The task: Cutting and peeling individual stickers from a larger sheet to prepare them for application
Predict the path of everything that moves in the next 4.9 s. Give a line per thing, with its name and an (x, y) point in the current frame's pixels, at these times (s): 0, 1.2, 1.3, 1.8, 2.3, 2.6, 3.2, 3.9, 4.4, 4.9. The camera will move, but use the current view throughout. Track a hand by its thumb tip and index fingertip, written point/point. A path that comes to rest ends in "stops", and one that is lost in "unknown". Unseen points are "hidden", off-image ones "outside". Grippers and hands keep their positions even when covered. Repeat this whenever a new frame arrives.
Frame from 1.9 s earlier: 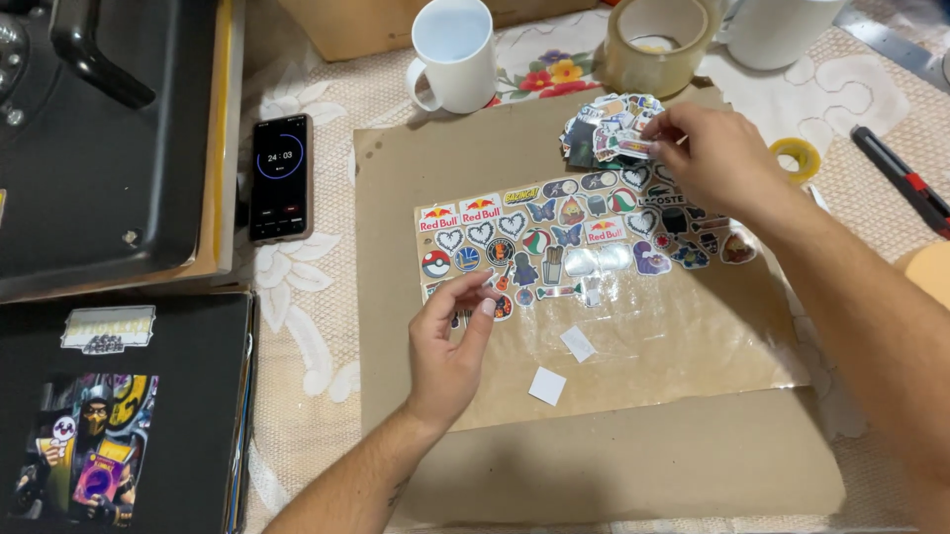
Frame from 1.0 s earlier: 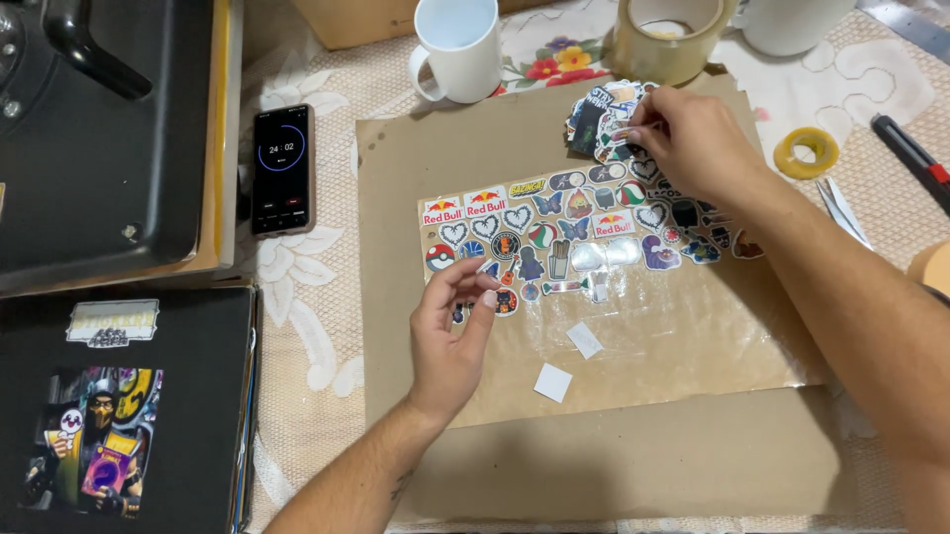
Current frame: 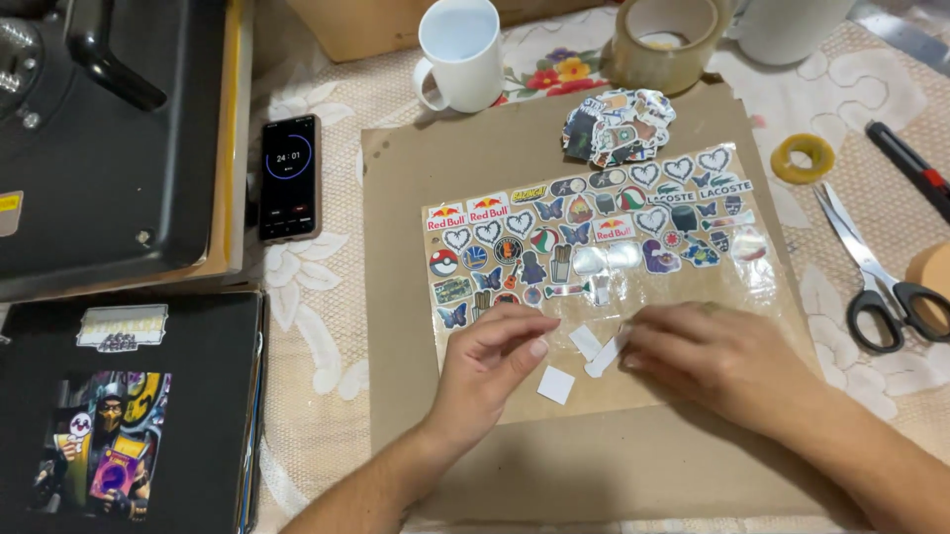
black-handled scissors: (879, 276) (879, 276) (879, 276) (879, 276) (873, 271) (867, 272) (624, 379) (626, 379) (625, 374) (622, 341)
small piece of clear tape: hidden (606, 373) (607, 372) (589, 380) (568, 342) (560, 339) (576, 330) (583, 322) (585, 321) hidden
left hand: (543, 342)/(554, 320) (573, 395)/(596, 373) (572, 390)/(598, 372) (581, 387)/(577, 376) (554, 352)/(561, 337) (548, 347)/(552, 338) (555, 326)/(568, 315) (566, 325)/(575, 317) (570, 324)/(577, 317) (557, 324)/(546, 309)
right hand: (639, 357)/(641, 328) (611, 382)/(617, 378) (612, 381)/(621, 383) (600, 386)/(612, 389) (903, 322)/(897, 284) (887, 320)/(907, 276) (611, 444)/(616, 376) (606, 432)/(606, 381) (606, 418)/(608, 384) (628, 362)/(626, 337)

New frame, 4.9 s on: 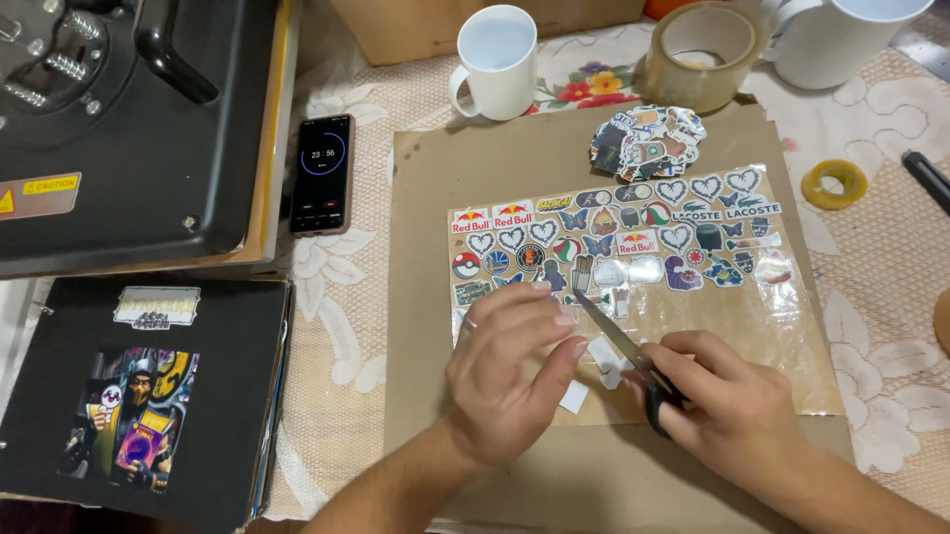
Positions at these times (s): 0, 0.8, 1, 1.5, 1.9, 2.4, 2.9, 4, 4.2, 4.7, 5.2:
long candy-shaped sticker: (619, 372) (619, 372) (629, 371) (634, 368) (630, 364) (628, 367) (633, 370) (602, 388) (610, 398) (582, 313) (577, 336)
black-handled scissors: (638, 362) (879, 302) (916, 321) (906, 308) stops
left hand: (578, 340)/(568, 325) (613, 373)/(650, 368) (599, 369)/(641, 345) (597, 426)/(584, 308) (581, 410)/(556, 302) (553, 359)/(532, 292) (563, 363)/(544, 297) (587, 390)/(557, 320) (591, 391)/(581, 342) (522, 318)/(497, 266) (553, 340)/(514, 275)
right hand: (643, 384)/(642, 359) (874, 342)/(903, 277) (907, 368)/(943, 301) (653, 390)/(660, 372) (669, 379)/(660, 361) (633, 389)/(633, 368) (643, 392)/(642, 370) (619, 420)/(617, 372) (629, 414)/(625, 395) (612, 315)/(608, 320) (611, 332)/(600, 323)

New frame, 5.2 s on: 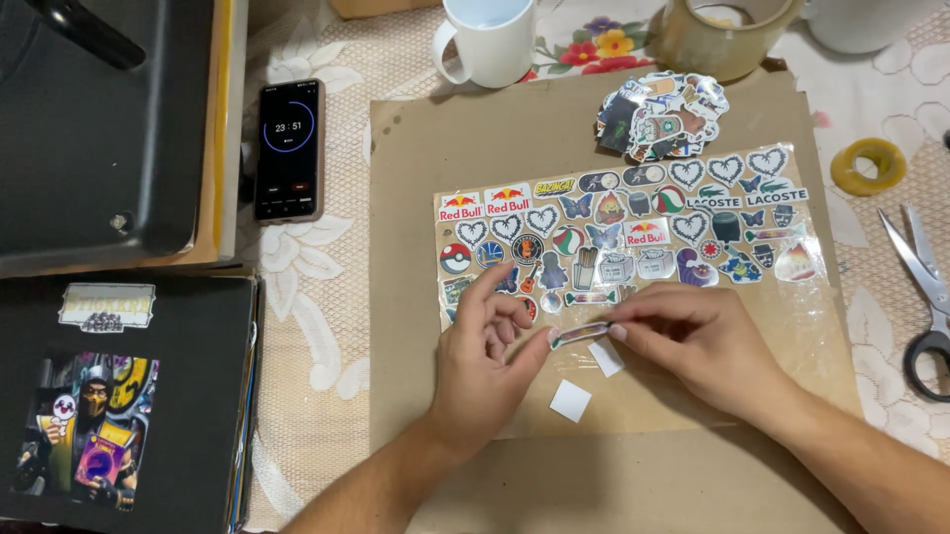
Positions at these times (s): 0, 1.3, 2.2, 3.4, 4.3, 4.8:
long candy-shaped sticker: (580, 334) (582, 309) (587, 312) stops
left hand: (553, 338)/(510, 266) (527, 325)/(487, 262) (540, 343)/(555, 288) (511, 331)/(514, 258) (548, 361)/(579, 319) (534, 344)/(561, 302)
right hand: (617, 329)/(605, 318) (615, 310)/(619, 332) (610, 306)/(634, 339) (622, 341)/(613, 323) (629, 356)/(607, 331) (681, 283)/(677, 264)

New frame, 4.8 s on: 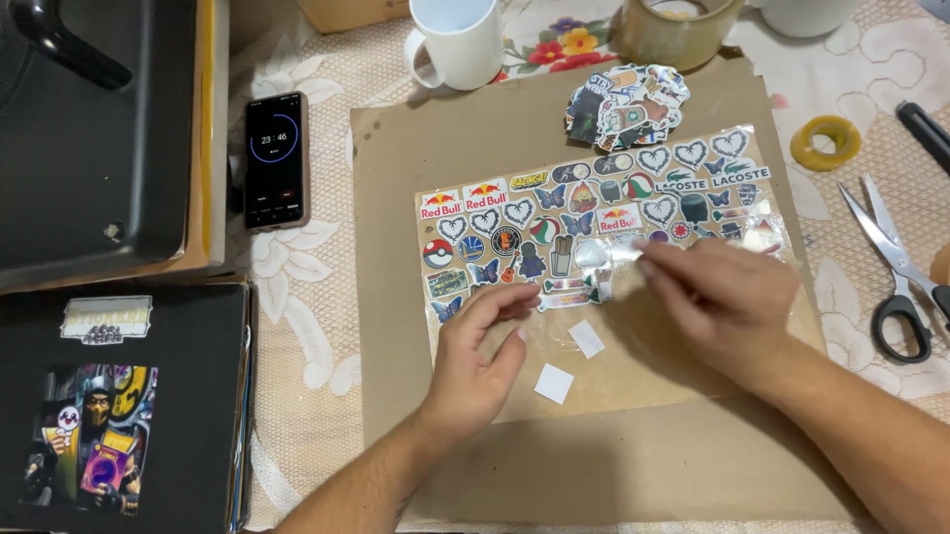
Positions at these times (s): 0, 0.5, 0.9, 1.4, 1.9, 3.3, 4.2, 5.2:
coffee cup sticker: hidden (627, 126) (618, 123) (628, 119) (609, 175) (576, 392) (561, 382) (631, 288)
left hand: (515, 334)/(538, 292) (515, 323)/(534, 309) (512, 324)/(532, 311) (511, 324)/(531, 310) (522, 323)/(527, 299) (547, 390)/(549, 379) (553, 411)/(557, 397) (567, 390)/(585, 368)
right hand: (648, 265)/(641, 247) (659, 130)/(656, 71) (632, 131)/(608, 78) (637, 128)/(609, 73) (630, 177)/(637, 107) (640, 417)/(622, 406) (591, 381)/(571, 372) (639, 286)/(654, 262)

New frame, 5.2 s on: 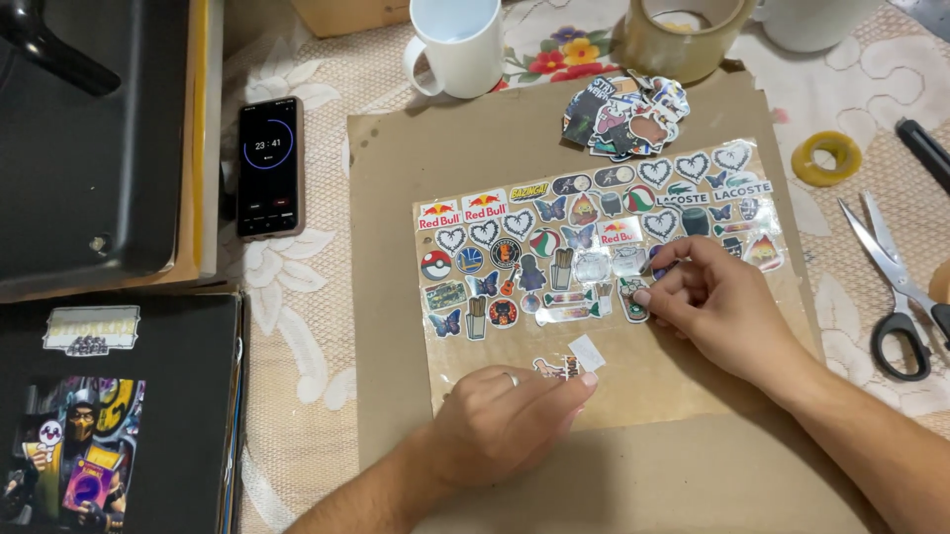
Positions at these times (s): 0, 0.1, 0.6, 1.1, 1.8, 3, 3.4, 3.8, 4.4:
small yellow tape roll: (825, 159) (825, 159) (825, 159) (825, 159) (825, 159) (825, 159) (825, 159) (831, 158) (588, 375)
white cartoon sticker with lettering: (557, 366) (557, 368) (557, 369) (558, 368) (558, 368) (568, 381) (571, 388) (572, 383) (562, 388)
left hand: (569, 404)/(588, 382) (570, 408)/(592, 384) (570, 403)/(594, 382) (570, 403)/(594, 383) (570, 402)/(591, 383) (551, 369)/(561, 362) (555, 374)/(565, 369) (553, 372)/(562, 368) (562, 364)/(548, 309)
right hand: (640, 295)/(656, 271) (638, 294)/(657, 271) (635, 298)/(655, 272) (638, 294)/(662, 268) (636, 295)/(640, 293) (649, 331)/(630, 286) (709, 186)/(707, 170) (821, 185)/(855, 174) (625, 396)/(602, 377)

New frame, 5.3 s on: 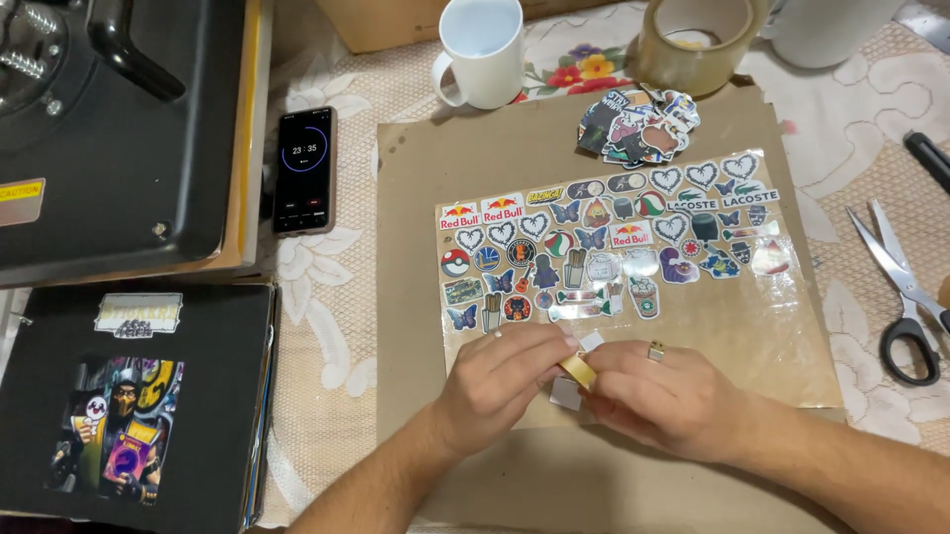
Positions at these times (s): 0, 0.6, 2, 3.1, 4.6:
black-handled scissors: (908, 291) (908, 291) (908, 291) (908, 291) (614, 297)
small yellow tape roll: (577, 371) (586, 347) (577, 352) (595, 337) (534, 329)
left hand: (553, 364)/(568, 345) (554, 352)/(567, 320) (543, 353)/(548, 356) (578, 315)/(601, 292) (530, 288)/(549, 280)
right hand: (591, 402)/(598, 385) (592, 385)/(600, 355) (587, 385)/(584, 372) (590, 347)/(607, 315) (579, 322)/(597, 293)

